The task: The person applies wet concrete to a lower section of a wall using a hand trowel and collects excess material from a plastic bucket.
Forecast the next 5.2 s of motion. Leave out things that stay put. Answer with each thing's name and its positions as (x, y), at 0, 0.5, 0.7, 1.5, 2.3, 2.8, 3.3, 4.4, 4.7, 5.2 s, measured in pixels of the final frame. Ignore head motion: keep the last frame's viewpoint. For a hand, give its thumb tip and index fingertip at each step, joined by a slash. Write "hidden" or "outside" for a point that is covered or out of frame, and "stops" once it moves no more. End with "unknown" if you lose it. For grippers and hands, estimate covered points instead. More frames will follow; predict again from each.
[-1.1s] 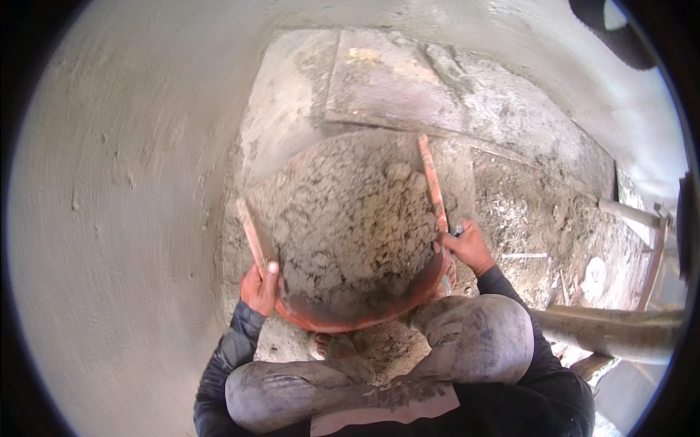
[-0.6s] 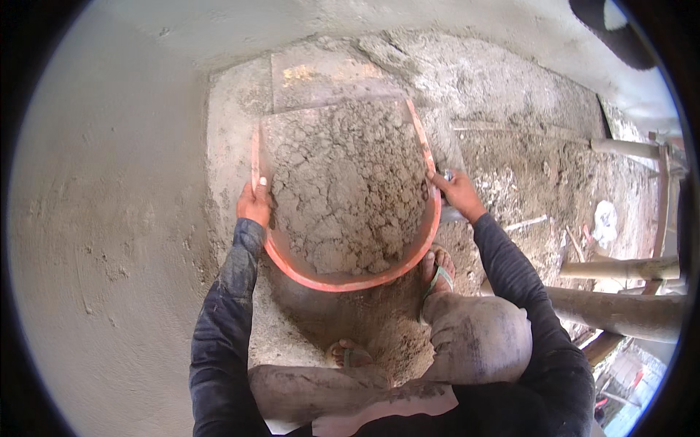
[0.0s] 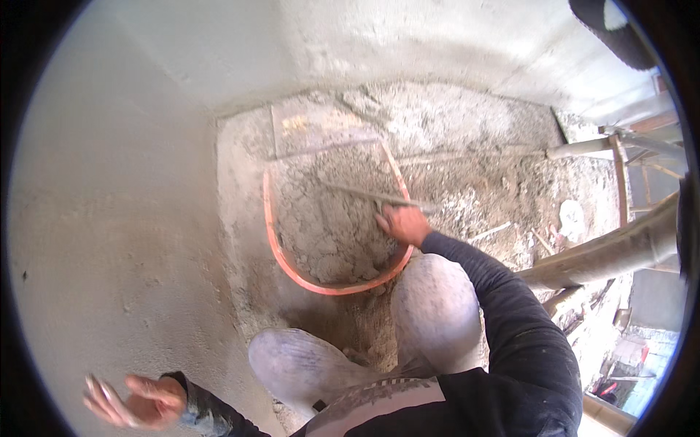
rectangular metal hand trowel: (378, 198) (456, 106) (508, 120) (441, 181) (445, 187) (399, 142) (418, 145) (373, 243) (375, 139) (396, 146)
left hand: (126, 365)/(102, 369) (112, 370)/(83, 376) (154, 330)/(116, 329) (279, 249)/(264, 247) (277, 251)/(271, 251) (277, 254)/(269, 256) (278, 251)/(270, 252) (266, 251)/(268, 241) (269, 250)/(274, 242) (272, 250)/(273, 244)
right hand: (381, 218)/(392, 215) (443, 147)/(450, 144) (466, 144)/(470, 143) (436, 190)/(441, 190) (450, 176)/(454, 187) (399, 123)/(405, 135) (414, 131)/(426, 132) (391, 230)/(384, 235) (382, 144)/(381, 143) (392, 135)/(397, 134)

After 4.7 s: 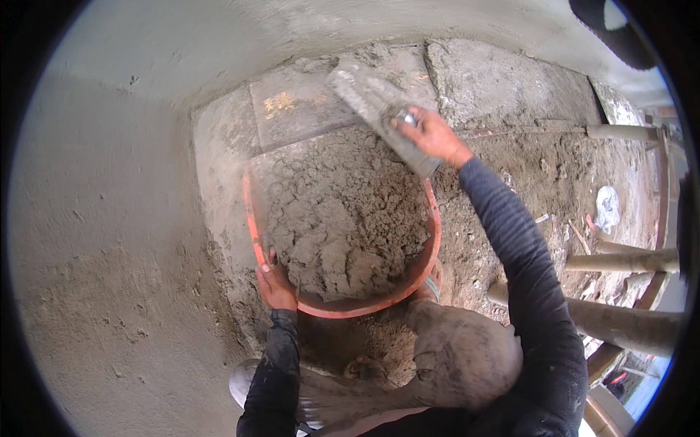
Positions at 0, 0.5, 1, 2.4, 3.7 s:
orange plastic scoop bucket of mortar: (341, 222) (342, 219) (341, 219) (341, 223) (379, 242)
rectangular metal hand trowel: (386, 118) (415, 121) (392, 96) (333, 136) (290, 91)
left hand: (263, 266)/(269, 253) (266, 266)/(268, 255) (263, 266)/(270, 254) (271, 258)/(272, 250) (302, 214)/(313, 225)
right hand: (395, 126)/(395, 122) (409, 107)/(416, 104) (386, 89)/(398, 88) (353, 127)/(351, 125) (445, 250)/(433, 252)

